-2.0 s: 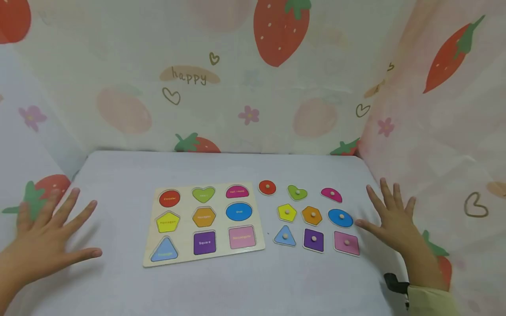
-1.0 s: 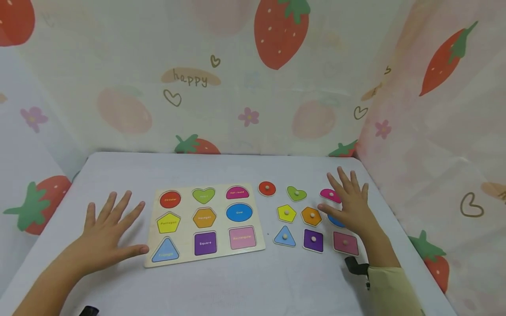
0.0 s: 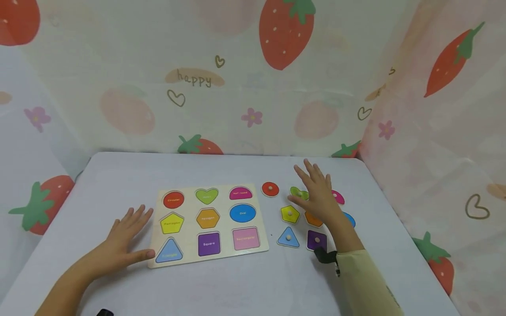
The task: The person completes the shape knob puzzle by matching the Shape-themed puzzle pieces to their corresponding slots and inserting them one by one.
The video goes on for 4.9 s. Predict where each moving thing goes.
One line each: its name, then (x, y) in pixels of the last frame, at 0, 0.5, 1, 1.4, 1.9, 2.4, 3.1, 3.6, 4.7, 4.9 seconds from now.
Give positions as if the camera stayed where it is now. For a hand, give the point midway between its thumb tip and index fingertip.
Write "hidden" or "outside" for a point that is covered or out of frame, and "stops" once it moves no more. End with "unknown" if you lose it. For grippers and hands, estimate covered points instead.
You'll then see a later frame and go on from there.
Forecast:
red circle puzzle piece: (270, 189) (270, 189) (270, 189) (270, 189) (270, 189) (270, 189) (270, 188) (267, 184) (241, 178) (234, 179)
left hand: (159, 225) (161, 235) (162, 239) stops
right hand: (286, 180) (274, 177) (269, 172) (268, 173) (267, 174) (264, 179) (265, 186) (263, 182) (239, 176) (233, 177)

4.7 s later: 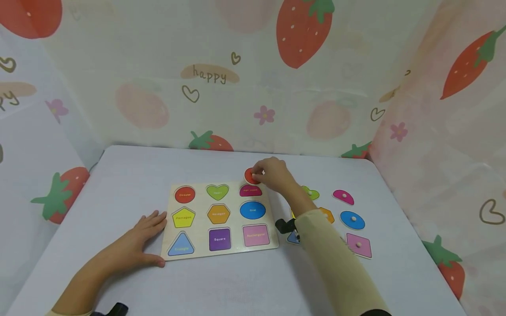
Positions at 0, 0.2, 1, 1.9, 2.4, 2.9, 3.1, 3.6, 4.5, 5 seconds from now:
red circle puzzle piece: (252, 176) (245, 176) (217, 179) (191, 188) (183, 193) stops
right hand: (250, 174) (243, 174) (217, 177) (193, 184) (185, 189) (184, 190) (185, 191) (185, 190) (194, 191) (217, 192)

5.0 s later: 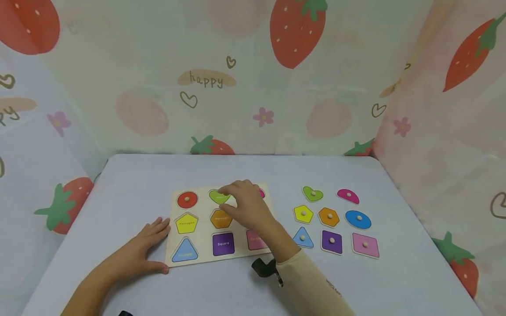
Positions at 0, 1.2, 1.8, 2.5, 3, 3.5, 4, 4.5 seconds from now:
green heart puzzle piece: (313, 194) (313, 194) (313, 194) (311, 192) (310, 193) (312, 189) (304, 178) (274, 173)
right hand: (218, 196) (289, 171) (305, 181) (304, 191) (305, 190) (306, 185) (299, 176) (273, 172)

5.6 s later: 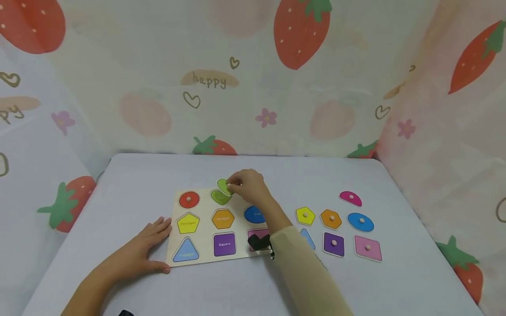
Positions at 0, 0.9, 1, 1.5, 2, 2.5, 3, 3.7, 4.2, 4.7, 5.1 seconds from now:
green heart puzzle piece: (225, 187) (218, 196) stops
right hand: (227, 183) (219, 191) (220, 191) (220, 191) (240, 188) (279, 184) (311, 176) (343, 179) (342, 188) (341, 193) (342, 192)

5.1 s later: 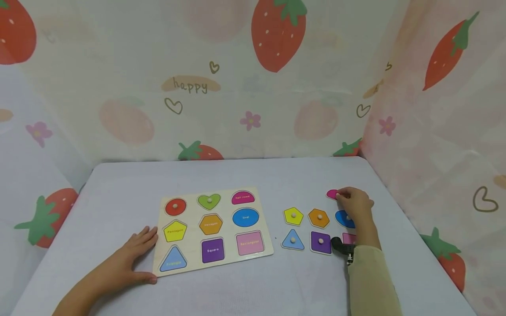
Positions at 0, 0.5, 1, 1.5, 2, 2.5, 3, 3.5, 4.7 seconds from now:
magenta half-circle puzzle piece: (336, 194) (340, 186) (322, 179) (289, 181) (255, 183) (242, 191) (241, 196) stops
right hand: (329, 191) (332, 183) (315, 178) (284, 178) (253, 181) (241, 187) (239, 190) stops

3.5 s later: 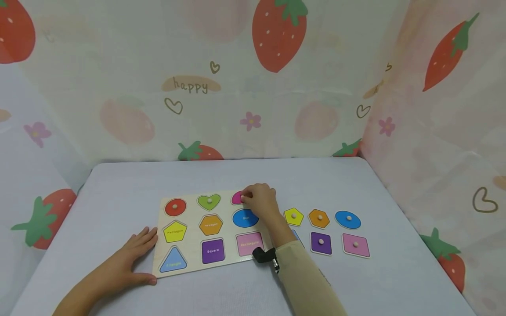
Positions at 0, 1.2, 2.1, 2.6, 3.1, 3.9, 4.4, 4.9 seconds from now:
right hand: (239, 193) (239, 193) (241, 193) (257, 198) (277, 206) (286, 210) stops

